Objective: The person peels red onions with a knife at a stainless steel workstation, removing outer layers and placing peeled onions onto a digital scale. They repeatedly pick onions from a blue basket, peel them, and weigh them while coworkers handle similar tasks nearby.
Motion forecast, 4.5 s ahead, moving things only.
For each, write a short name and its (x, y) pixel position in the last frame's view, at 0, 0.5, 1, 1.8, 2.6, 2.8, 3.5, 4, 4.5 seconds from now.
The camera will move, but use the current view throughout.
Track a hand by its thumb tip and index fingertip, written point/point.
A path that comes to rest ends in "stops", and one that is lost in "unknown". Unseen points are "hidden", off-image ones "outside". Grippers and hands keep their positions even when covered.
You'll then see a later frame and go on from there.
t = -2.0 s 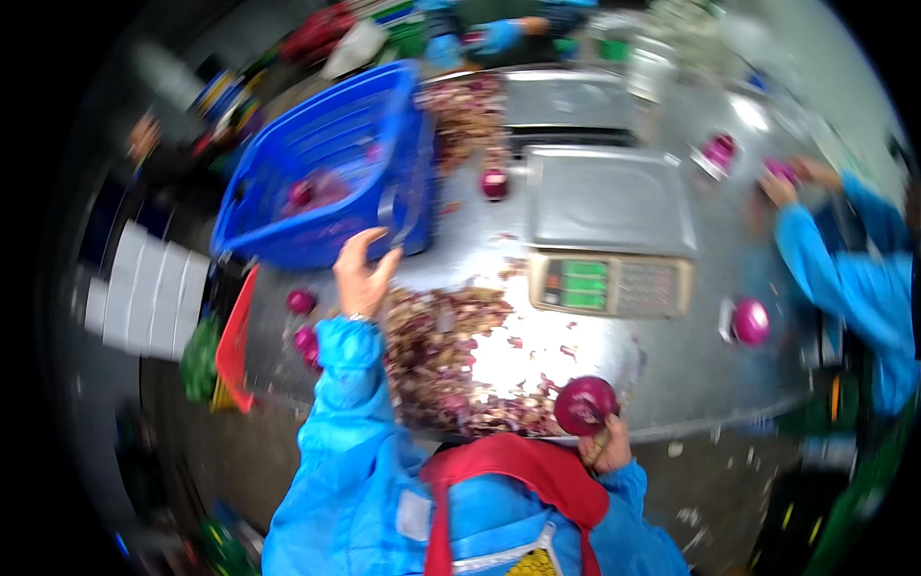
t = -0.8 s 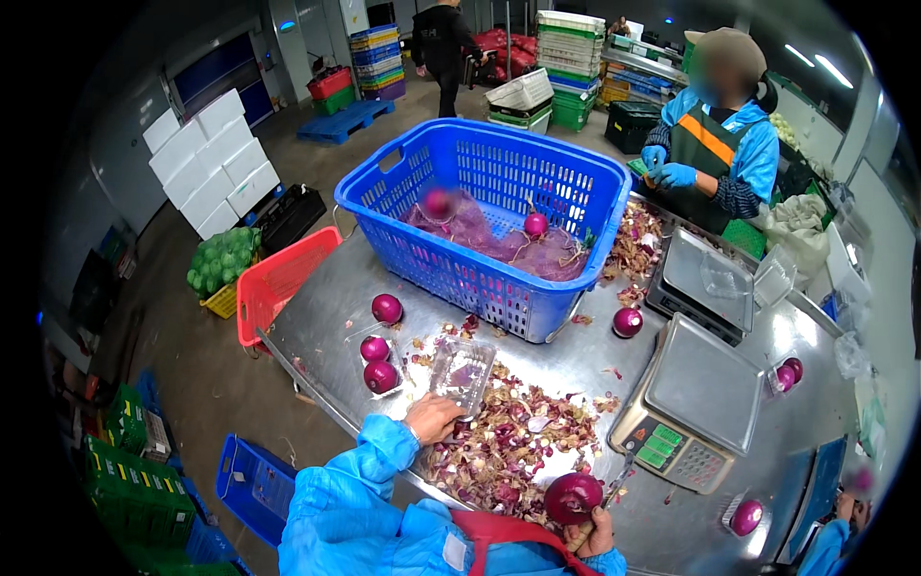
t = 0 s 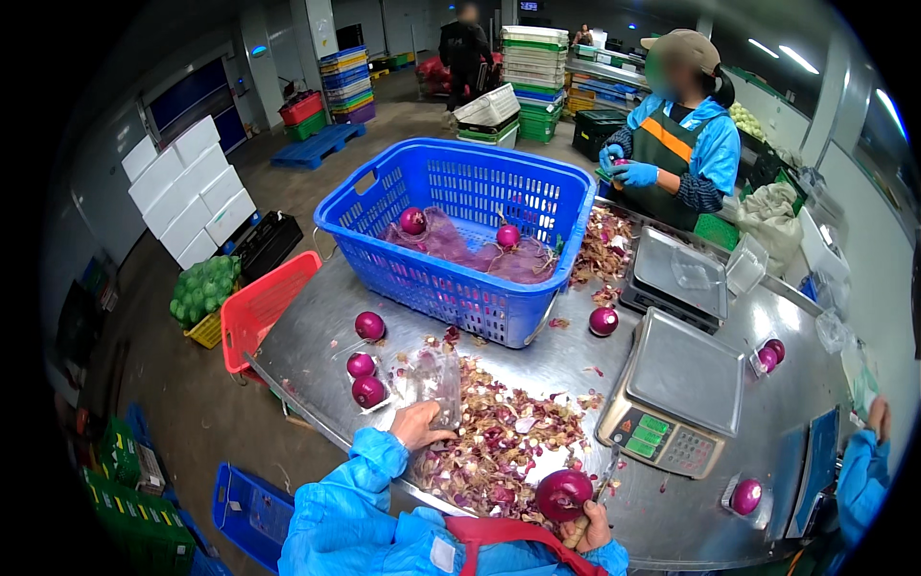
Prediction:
large dark red onion: (564, 495) (563, 494) (605, 500) (703, 378) stops
curved peeling knife: (602, 487) (603, 486) (633, 507) (727, 376) (657, 537) (640, 537) (574, 478) (569, 475) (566, 480)
single clear plastic tray: hidden hidden (638, 369) (680, 381) stops
left hand: (453, 434)/(431, 420) (444, 436)/(441, 431) (565, 424)/(580, 420) (581, 424)/(592, 405) (639, 548)/(673, 553) outside outside (379, 335)/(352, 312) (371, 338)/(365, 325)
right hand: (589, 501)/(569, 496) (588, 502)/(566, 498) (628, 513)/(603, 511) (715, 374)/(708, 384) (642, 533)/(636, 533) (621, 537)/(615, 536) (553, 495)/(547, 495) (547, 488)/(543, 487) (545, 489)/(542, 488)

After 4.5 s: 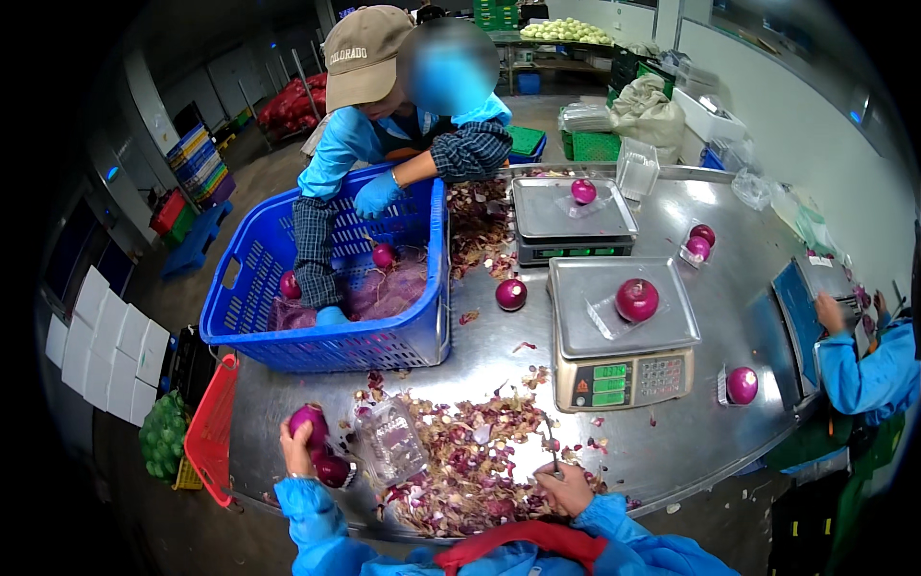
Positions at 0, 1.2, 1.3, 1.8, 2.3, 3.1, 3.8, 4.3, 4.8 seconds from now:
curved peeling knife: (554, 458) (571, 466) (571, 465) (579, 465) (585, 452) (525, 469) (515, 479) (565, 467) (555, 460)
glossy purple onion: (307, 425) (531, 490) (534, 490) (535, 492) (519, 479) (504, 490) (494, 488) (490, 485) (516, 491)
left hand: (308, 424)/(298, 412) (541, 492)/(518, 467) (543, 491)/(521, 469) (543, 494)/(530, 470) (515, 479)/(511, 457) (511, 500)/(493, 464) (518, 505)/(471, 461) (504, 502)/(467, 461) (476, 469)/(530, 476)
right hand: (538, 476)/(537, 475) (554, 470)/(552, 468) (557, 467)/(559, 467) (557, 472)/(558, 472) (565, 460)/(566, 456) (543, 483)/(549, 477) (539, 493)/(543, 483) (550, 479)/(548, 469) (540, 483)/(531, 463)

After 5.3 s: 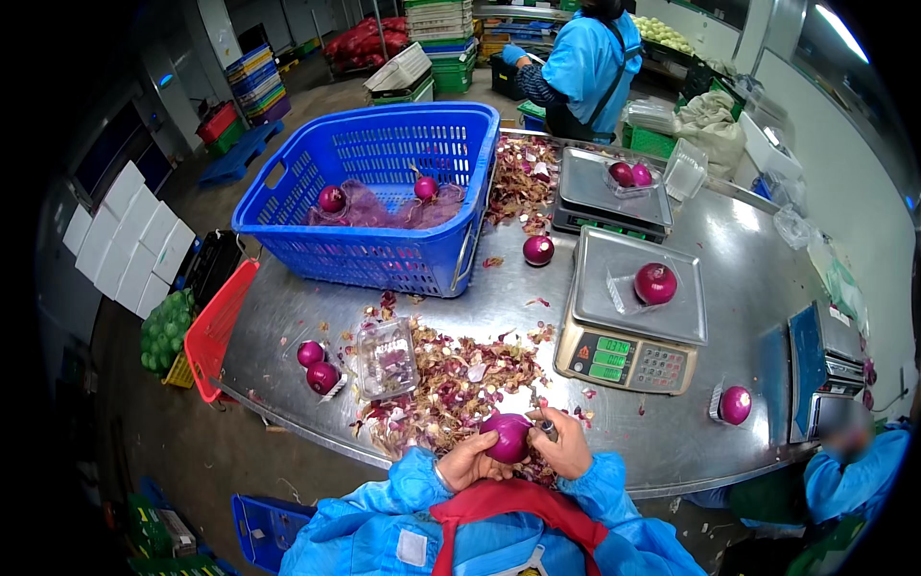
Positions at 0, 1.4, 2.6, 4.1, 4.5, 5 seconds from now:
curved peeling knife: (544, 419) (556, 431) (462, 395) (363, 396) (435, 419) (462, 406)
glossy purple onion: (507, 438) (516, 442) (315, 467) hidden hidden hidden
left hand: (491, 427)/(517, 440) (499, 423)/(530, 442) (315, 467)/(305, 462) (197, 354)/(194, 354) (239, 293)/(228, 281) (338, 197)/(322, 174)
right hand: (533, 432)/(530, 417) (540, 433)/(538, 426) (456, 425)/(453, 424) (355, 423)/(356, 421) (424, 442)/(421, 438) (448, 434)/(444, 431)

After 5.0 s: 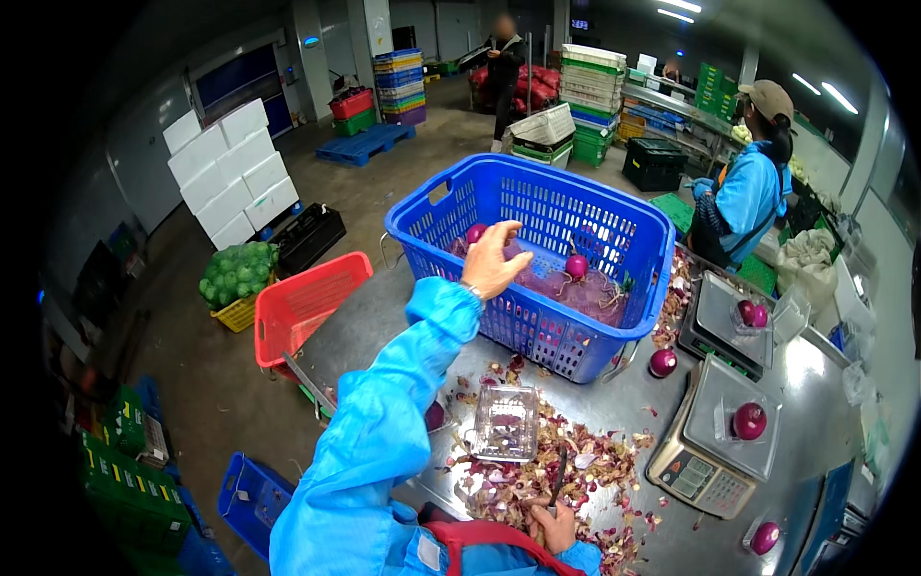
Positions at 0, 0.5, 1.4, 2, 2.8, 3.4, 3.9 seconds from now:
left hand: (529, 255)/(518, 224) (542, 267)/(526, 237) (540, 267)/(523, 244) (536, 267)/(520, 246) stops

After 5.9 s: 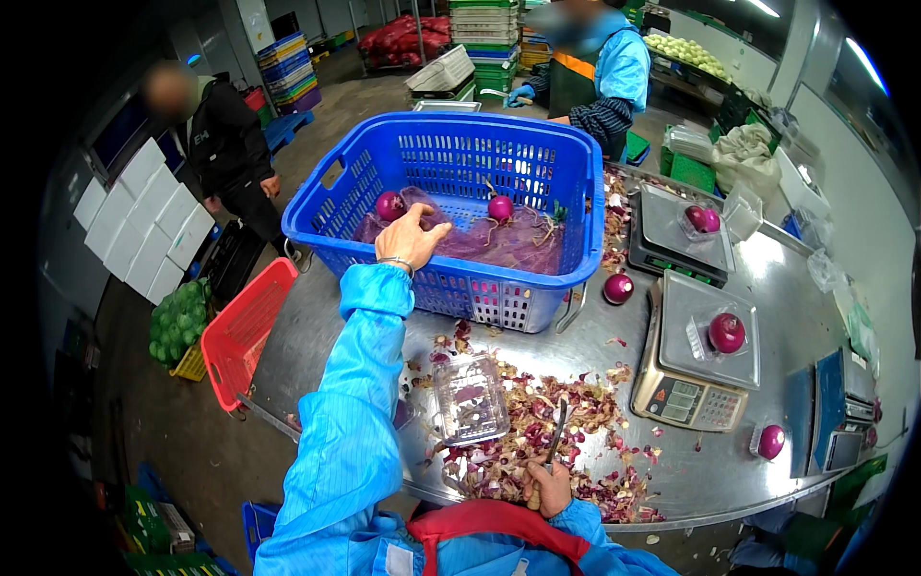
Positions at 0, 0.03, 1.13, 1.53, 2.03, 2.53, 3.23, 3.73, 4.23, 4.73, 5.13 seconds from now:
curved peeling knife: (554, 442) (554, 442) (557, 442) (559, 437) (561, 438) (568, 443) (591, 440) (603, 431) (611, 431) (619, 432) (593, 426)
glossy purple onion: (390, 206) (390, 206) (390, 206) (390, 206) (390, 206) (390, 206) (390, 206) (385, 225) (395, 232) (394, 185) (420, 420)
large blue plastic basket: (450, 217) (450, 217) (450, 217) (450, 217) (450, 217) (449, 221) (442, 257) (457, 281) (462, 305) (451, 258) (447, 253)
left hand: (448, 226)/(427, 213) (448, 226)/(428, 213) (447, 226)/(427, 212) (449, 226)/(429, 212) (451, 225)/(431, 211) (460, 268)/(445, 252) (432, 343)/(417, 318) (382, 228)/(399, 201) (396, 236)/(404, 226) (412, 203)/(401, 167) (423, 423)/(430, 371)
right hand: (532, 464)/(528, 467) (532, 464)/(528, 467) (533, 464)/(529, 465) (534, 464)/(531, 465) (537, 462)/(534, 464) (545, 461)/(541, 462) (566, 448)/(562, 451) (578, 440)/(573, 448) (584, 469)/(586, 470) (591, 449)/(579, 460) (561, 449)/(562, 458)

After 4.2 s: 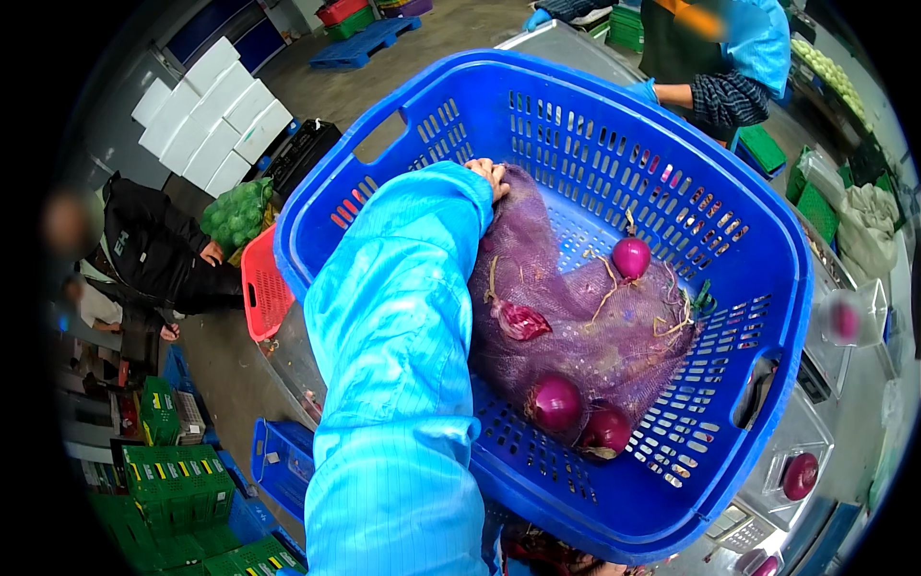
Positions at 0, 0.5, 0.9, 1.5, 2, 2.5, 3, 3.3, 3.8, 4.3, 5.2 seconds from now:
curved peeling knife: (646, 535) (652, 536) (632, 538) (611, 537) (629, 548) (660, 522) (670, 524) (670, 557) outside (573, 564) outside
glossy purple onion: (486, 194) (493, 182) (437, 574) (501, 572) (507, 571) (489, 569) outside outside outside outside outside
large blue plastic basket: (547, 295) (555, 280) (553, 269) stops
left hand: (487, 199)/(499, 186) (520, 227)/(513, 136) (449, 560)/(479, 488) (521, 563)/(538, 511) (526, 559)/(546, 511) (514, 566)/(539, 520) (542, 575)/(558, 520) outside/(589, 536) outside/(544, 549) outside/(549, 547) (539, 565)/(573, 561)
right hand: (601, 546)/(602, 543) (618, 540)/(601, 544) (590, 546)/(587, 546) (558, 550)/(576, 526) (562, 554)/(589, 529) (584, 527)/(610, 510) (600, 533)/(609, 519) (629, 561)/(629, 553) outside outside outside

